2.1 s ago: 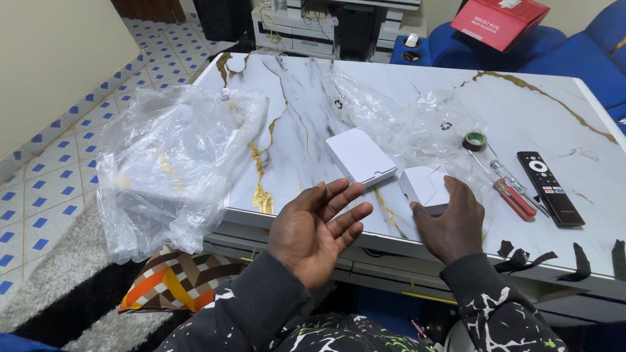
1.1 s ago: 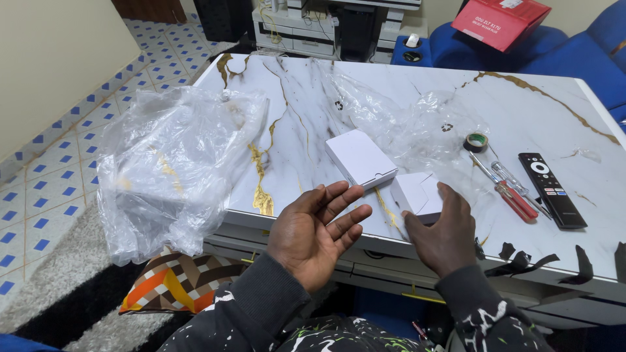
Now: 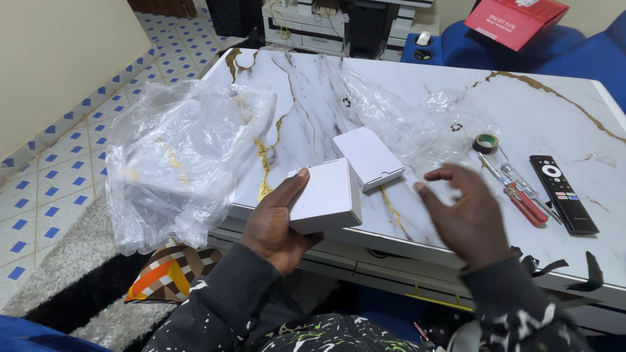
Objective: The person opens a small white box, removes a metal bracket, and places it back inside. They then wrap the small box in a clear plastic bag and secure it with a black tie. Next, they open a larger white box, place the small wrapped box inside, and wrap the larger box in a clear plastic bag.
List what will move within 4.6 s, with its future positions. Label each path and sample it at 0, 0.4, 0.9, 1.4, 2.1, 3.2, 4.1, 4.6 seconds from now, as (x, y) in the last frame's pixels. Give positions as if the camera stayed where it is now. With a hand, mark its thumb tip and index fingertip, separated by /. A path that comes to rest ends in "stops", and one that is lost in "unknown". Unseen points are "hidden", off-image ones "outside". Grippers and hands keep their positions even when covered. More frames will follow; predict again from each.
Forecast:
small white cardboard box: (326, 197) (335, 199) (359, 200) (322, 185) (316, 195) (322, 182) (324, 174) (342, 177)
small clear plastic bag: (458, 184) (465, 192) (450, 198) (394, 212) (374, 198) (362, 220) (432, 191) (432, 190)
left hand: (300, 172)/(315, 179) (310, 173)/(330, 176) (338, 162)/(362, 167) (306, 159)/(318, 164) (299, 173)/(315, 174) (306, 159)/(316, 163) (309, 157)/(318, 152) (324, 171)/(329, 151)
right hand: (421, 190)/(430, 180) (481, 168)/(487, 157) (458, 165)/(435, 154) (413, 187)/(443, 183) (394, 212)/(399, 217) (355, 246)/(366, 246) (442, 182)/(446, 175) (347, 189)/(356, 165)

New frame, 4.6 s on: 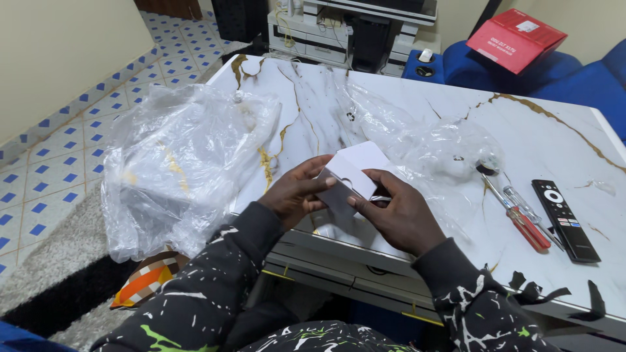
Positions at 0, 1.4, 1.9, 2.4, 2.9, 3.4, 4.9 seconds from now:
small white cardboard box: (345, 188) (337, 198) (336, 197) (332, 201) (331, 204) (326, 202) (326, 198)
left hand: (328, 181)/(333, 161) (331, 192)/(335, 185) (311, 180)/(314, 168) (294, 181)/(285, 157) (315, 191)/(315, 173) (313, 170)/(301, 158) (327, 218)/(310, 170)
right hand: (350, 201)/(359, 177) (335, 212)/(349, 179) (358, 196)/(364, 178) (347, 208)/(351, 197) (350, 227)/(349, 216) (341, 220)/(339, 212) (357, 176)/(352, 184)

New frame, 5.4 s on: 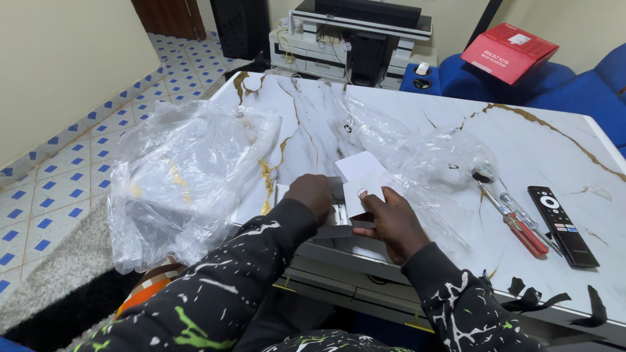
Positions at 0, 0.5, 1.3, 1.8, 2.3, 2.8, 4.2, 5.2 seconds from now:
small white cardboard box: (339, 210) (340, 210) (337, 214) (339, 212) (343, 208) (335, 213) (341, 211) (336, 194)
metal bracket: (338, 214) (338, 214) (338, 214) (338, 214) (338, 215) (337, 215) (344, 215) (317, 198)
left hand: (324, 198)/(322, 197) (326, 198)/(328, 198) (324, 193)/(326, 197) (326, 197)/(340, 197) (331, 202)/(330, 192) (325, 204)/(336, 197) (329, 196)/(329, 196) (314, 192)/(307, 175)
right hand: (363, 194)/(358, 195) (369, 195)/(364, 194) (369, 197)/(363, 195) (368, 195)/(364, 193) (370, 199)/(366, 196) (374, 199)/(369, 198) (375, 195)/(371, 195) (370, 181)/(371, 184)

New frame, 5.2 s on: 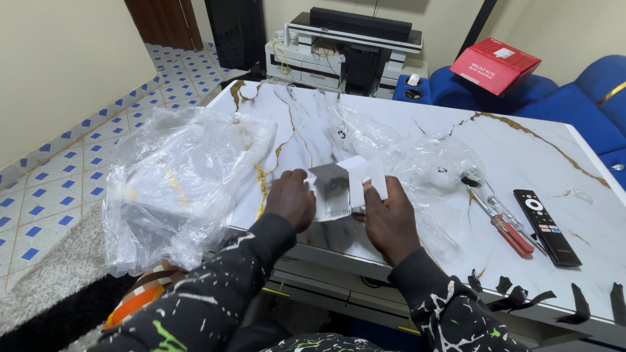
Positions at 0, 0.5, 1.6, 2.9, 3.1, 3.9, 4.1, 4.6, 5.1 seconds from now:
small white cardboard box: (333, 195) (322, 171) (328, 211) (323, 214) (323, 217) (329, 219) (329, 219) (325, 221) (325, 229)
metal bracket: (313, 199) (301, 191) (294, 181) (299, 182) (299, 184) (306, 194) (302, 192) (302, 198) (316, 202)
left hand: (311, 194)/(304, 177) (292, 177)/(315, 173) (315, 196)/(304, 182) (309, 205)/(297, 186) (308, 204)/(296, 189) (306, 194)/(305, 189) (301, 193)/(301, 189) (301, 198)/(300, 193) (303, 197)/(309, 192)
right hand: (365, 181)/(365, 185) (318, 201)/(315, 186) (350, 204)/(360, 201) (324, 233)/(332, 225) (328, 235)/(330, 222) (347, 226)/(348, 221) (339, 225)/(334, 221) (327, 236)/(336, 230) (347, 207)/(344, 203)

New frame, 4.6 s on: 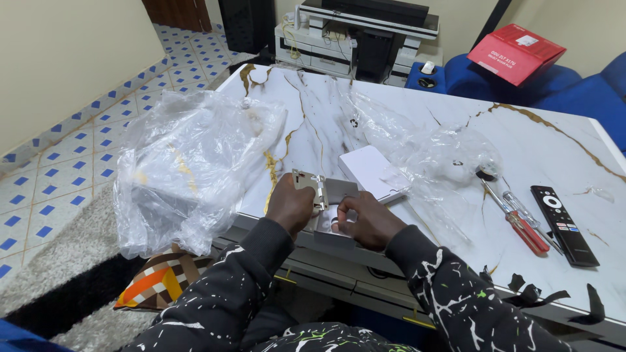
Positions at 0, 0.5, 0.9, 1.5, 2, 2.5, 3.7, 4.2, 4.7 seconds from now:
metal bracket: (310, 189) (325, 194) (334, 215) (334, 220) (337, 221) (336, 218) (340, 216) hidden hidden
left hand: (309, 189)/(309, 184) (312, 188)/(318, 184) (322, 204)/(317, 198) (320, 222)/(315, 219) (324, 227)/(319, 229) (324, 224)/(319, 228) (325, 225)/(320, 192) (308, 184)/(293, 156) (339, 215)/(334, 192)
right hand: (335, 229)/(344, 223) (357, 200)/(353, 196) (352, 220)/(350, 217) (347, 220)/(352, 212) (347, 227)/(354, 208) (340, 231)/(352, 213) (337, 234)/(345, 204) (341, 223)/(348, 213) (343, 220)/(349, 211)

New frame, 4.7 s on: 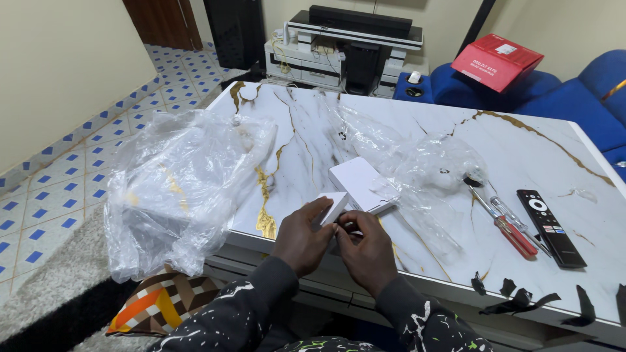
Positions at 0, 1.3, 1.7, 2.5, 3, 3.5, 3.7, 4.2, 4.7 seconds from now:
small white cardboard box: (331, 211) (331, 214) (331, 213) (343, 214) (341, 214) (338, 213) (338, 213) (338, 213) (345, 212)
small clear plastic bag: (424, 223) (424, 223) (424, 223) (424, 223) (404, 206) (354, 204) (350, 204) (342, 237) (333, 214)
left hand: (333, 224)/(327, 202) (332, 241)/(325, 209) (328, 238)/(326, 216) (349, 215)/(345, 203) (360, 169)/(354, 188) (310, 176)/(319, 174) (301, 176)/(309, 171) (337, 176)/(337, 181) (326, 209)/(332, 212)
right hand: (337, 229)/(342, 220) (345, 235)/(344, 217) (346, 239)/(341, 216) (446, 219)/(489, 218) (426, 229)/(441, 212) (420, 208)/(406, 216) (392, 204)/(387, 208) (375, 185)/(368, 184) (361, 171)/(363, 168)

